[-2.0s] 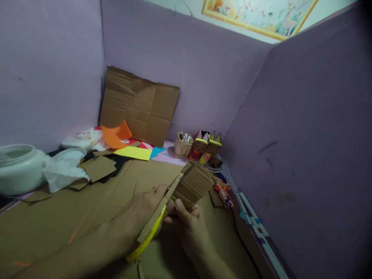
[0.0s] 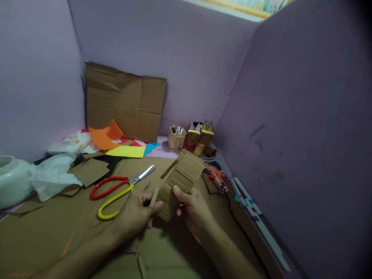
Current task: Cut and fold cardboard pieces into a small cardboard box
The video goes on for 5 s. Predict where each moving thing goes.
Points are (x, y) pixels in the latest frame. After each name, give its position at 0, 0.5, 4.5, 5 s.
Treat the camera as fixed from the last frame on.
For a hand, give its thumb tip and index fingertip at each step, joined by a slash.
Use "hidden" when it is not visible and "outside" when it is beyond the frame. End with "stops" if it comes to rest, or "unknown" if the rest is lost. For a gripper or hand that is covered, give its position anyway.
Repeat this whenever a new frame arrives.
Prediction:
creased cardboard piece with tape patch: (177, 184) (177, 191) (182, 188) (174, 192)
left hand: (168, 202)/(161, 215) (167, 209)/(154, 222) unknown
right hand: (172, 186)/(169, 186) (193, 169)/(186, 167) (203, 167)/(191, 165) (195, 171)/(184, 168)

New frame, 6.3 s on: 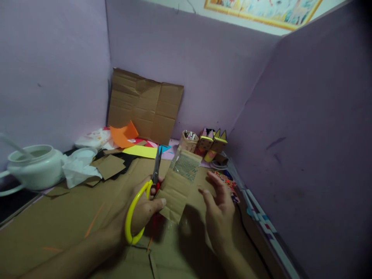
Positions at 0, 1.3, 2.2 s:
right hand: (202, 188)/(202, 176) (208, 183)/(213, 189) (208, 186)/(215, 195)

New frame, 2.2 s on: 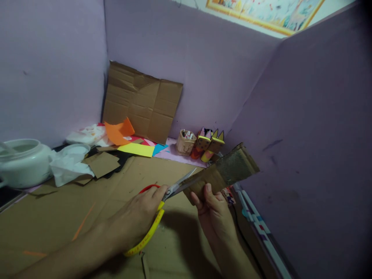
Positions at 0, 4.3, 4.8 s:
creased cardboard piece with tape patch: (220, 174) (203, 176) (203, 177)
right hand: (206, 187)/(211, 196) (197, 186)/(196, 183) (197, 186)/(199, 183)

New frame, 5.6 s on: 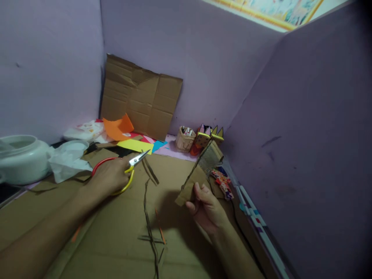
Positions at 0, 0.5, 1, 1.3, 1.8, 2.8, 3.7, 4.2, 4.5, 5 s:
creased cardboard piece with tape patch: (200, 172) (195, 177) (182, 177) (188, 185) (176, 198) (188, 206) (178, 211) (179, 212) (180, 211) (181, 196)
left hand: (130, 170)/(131, 164) (170, 202)/(171, 194) (164, 197)/(161, 205) (172, 208)/(170, 210) (177, 200)/(174, 202) (178, 219)/(176, 223) (185, 211)/(177, 214) (186, 213)/(179, 216) (185, 213)/(181, 213) (176, 188)/(175, 203)
right hand: (193, 186)/(192, 184) (187, 189)/(185, 189) (189, 186)/(179, 188) (184, 187)/(183, 186) (175, 202)/(171, 199) (204, 183)/(196, 176) (188, 181)/(187, 177) (190, 180)/(189, 177) (192, 179)/(189, 177) (178, 193)/(176, 187)

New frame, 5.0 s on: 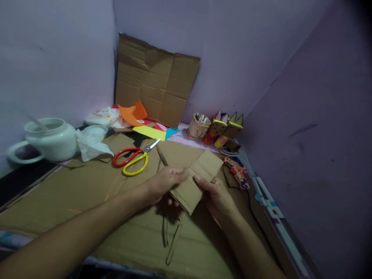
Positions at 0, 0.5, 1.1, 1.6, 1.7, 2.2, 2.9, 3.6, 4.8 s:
creased cardboard piece with tape patch: (196, 181) (198, 179) (220, 190) (208, 196) (206, 191) (196, 187) (206, 179) (203, 171) (190, 166)
left hand: (193, 172)/(190, 186) (192, 185)/(185, 197) unknown
right hand: (195, 178)/(191, 172) (195, 177)/(191, 171) (245, 169)/(226, 156) (233, 162)/(221, 157) (222, 163)/(217, 160) (223, 165)/(209, 160) (196, 193)/(194, 185) (194, 179)/(190, 171) (195, 174)/(193, 193)

